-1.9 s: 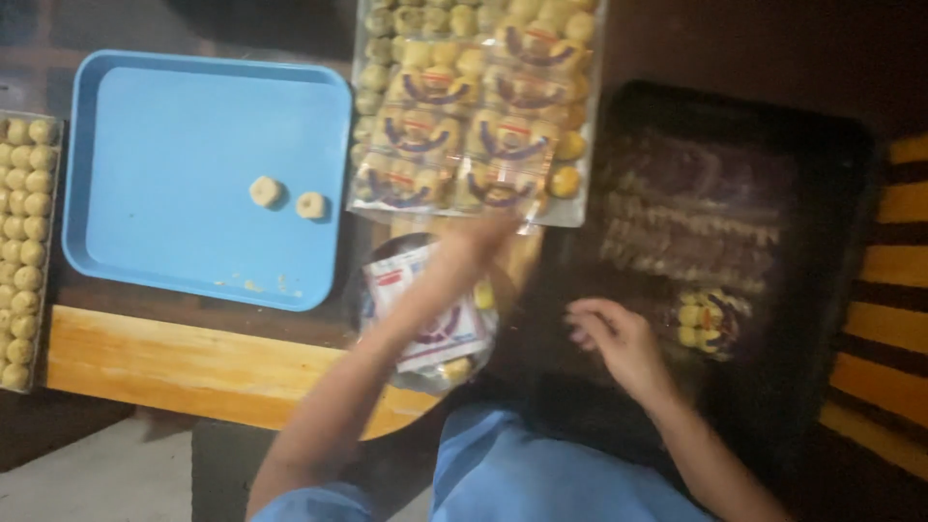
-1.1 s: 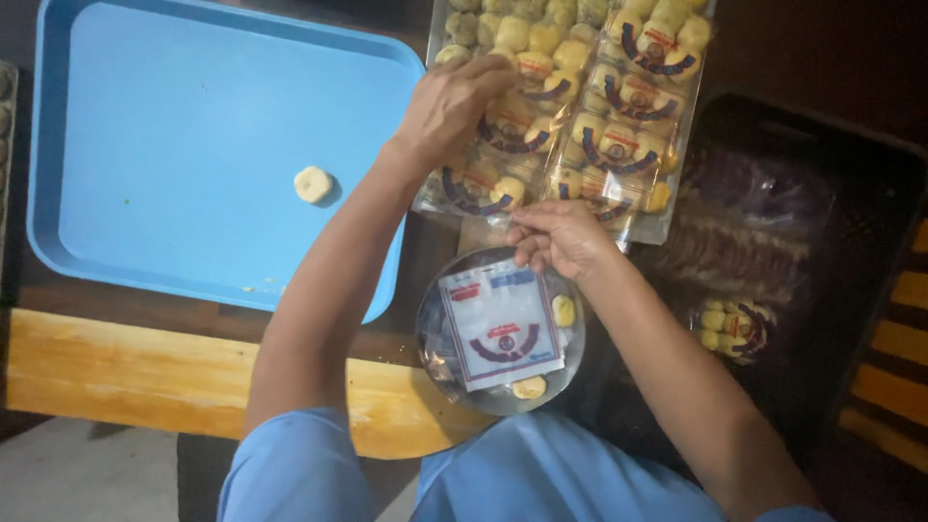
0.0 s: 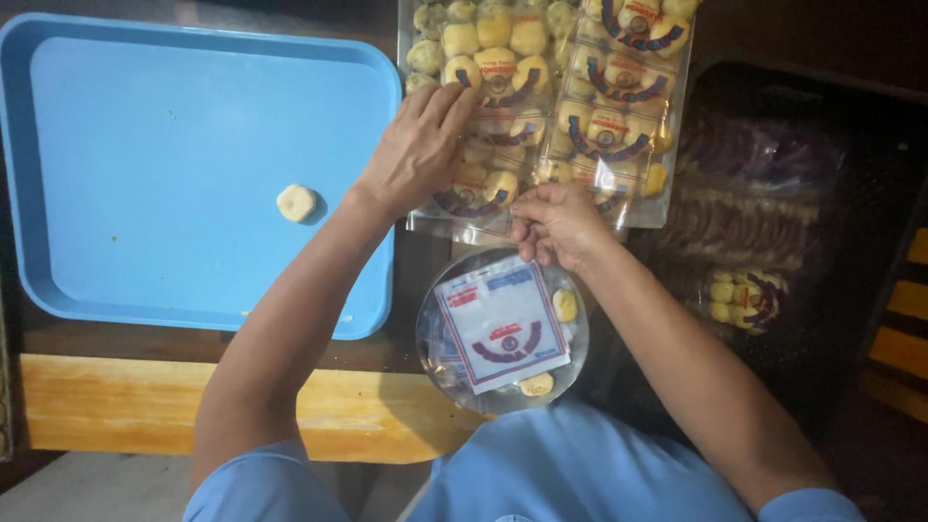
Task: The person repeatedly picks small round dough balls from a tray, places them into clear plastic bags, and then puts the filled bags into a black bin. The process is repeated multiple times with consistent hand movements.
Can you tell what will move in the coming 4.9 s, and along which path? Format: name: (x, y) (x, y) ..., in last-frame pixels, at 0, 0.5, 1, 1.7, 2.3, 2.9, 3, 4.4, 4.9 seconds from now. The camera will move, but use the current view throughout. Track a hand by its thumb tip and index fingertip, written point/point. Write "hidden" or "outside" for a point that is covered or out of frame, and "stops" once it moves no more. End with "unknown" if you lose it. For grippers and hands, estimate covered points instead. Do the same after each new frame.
bunch of clear bags of yellow dough balls: (487, 128) (484, 136) (493, 135) (489, 133) (488, 135) (648, 234) (728, 296) (744, 289) (735, 294)
left hand: (448, 133)/(478, 89) (457, 107)/(456, 120) (476, 163)/(471, 156) (480, 172)/(470, 164) (499, 198)/(498, 197) (573, 195)/(530, 126) (644, 237)/(616, 152) (763, 299)/(717, 270) (739, 277)/(694, 260)
right hand: (511, 209)/(514, 213) (524, 200)/(523, 213) (515, 215)/(521, 209) (529, 202)/(525, 204) (513, 164)/(521, 184) (700, 228)/(703, 227) (802, 303)/(812, 332) (740, 293)/(737, 286) (735, 360)/(729, 350)

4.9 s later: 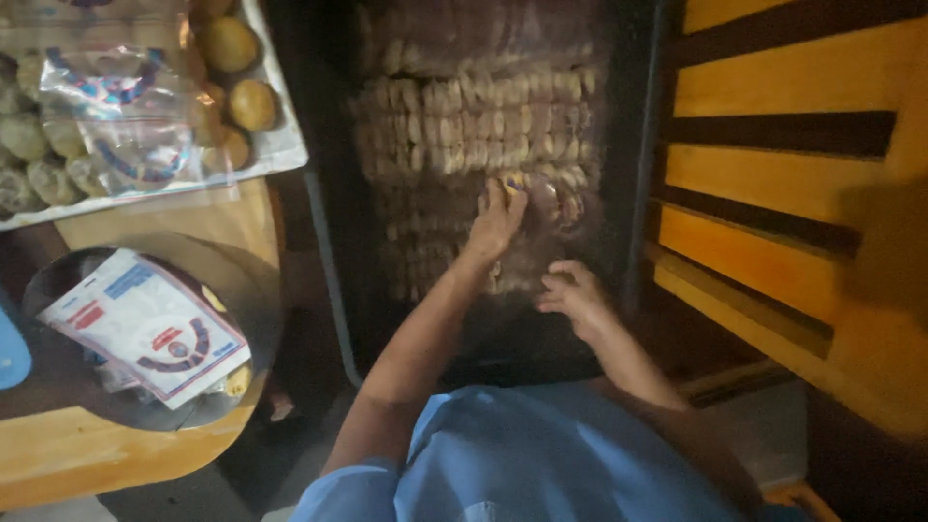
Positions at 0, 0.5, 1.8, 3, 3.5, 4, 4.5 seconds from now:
bunch of clear bags of yellow dough balls: (123, 80) (123, 80) (96, 16) (67, 19) (13, 20) (49, 20) (81, 20)
left hand: (527, 183)/(496, 170) (510, 175)/(488, 174) (129, 151)/(71, 101) (57, 34)/outside (5, 91)/outside outside outside
right hand: (545, 278)/(550, 266) (534, 229)/(541, 222) (236, 172)/(247, 169) (141, 124)/(147, 128) (114, 107)/(110, 111) (102, 95)/(130, 106) (115, 104)/(163, 124)

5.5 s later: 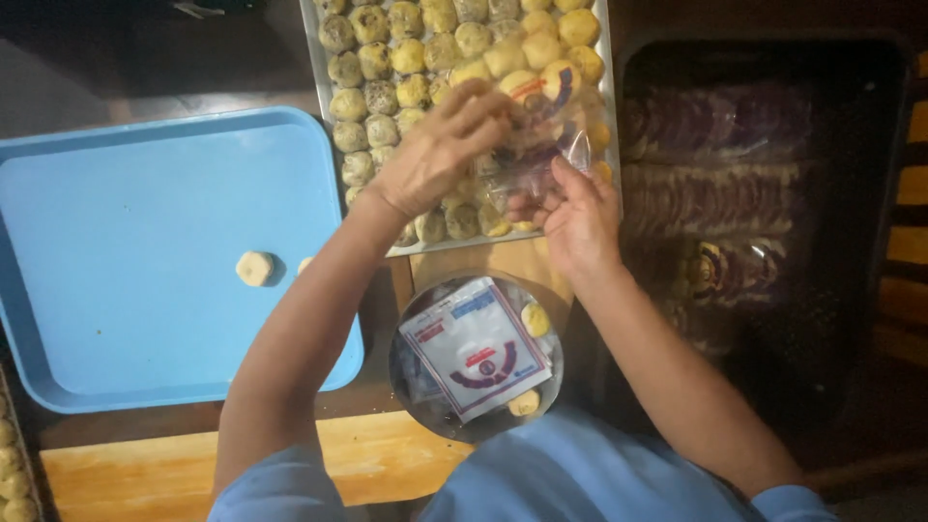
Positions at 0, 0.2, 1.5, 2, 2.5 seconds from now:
bunch of clear bags of yellow dough balls: (531, 110) (538, 115) (699, 296) (679, 262) (676, 259)
left hand: (488, 162)/(517, 130) (483, 140)/(516, 143) (662, 276)/(668, 278) (688, 268)/(649, 254) (660, 254)/(633, 260)
right hand: (551, 161)/(544, 176) (593, 135)/(539, 146) (718, 289)/(724, 286) (682, 270)/(681, 273) (693, 270)/(690, 270)

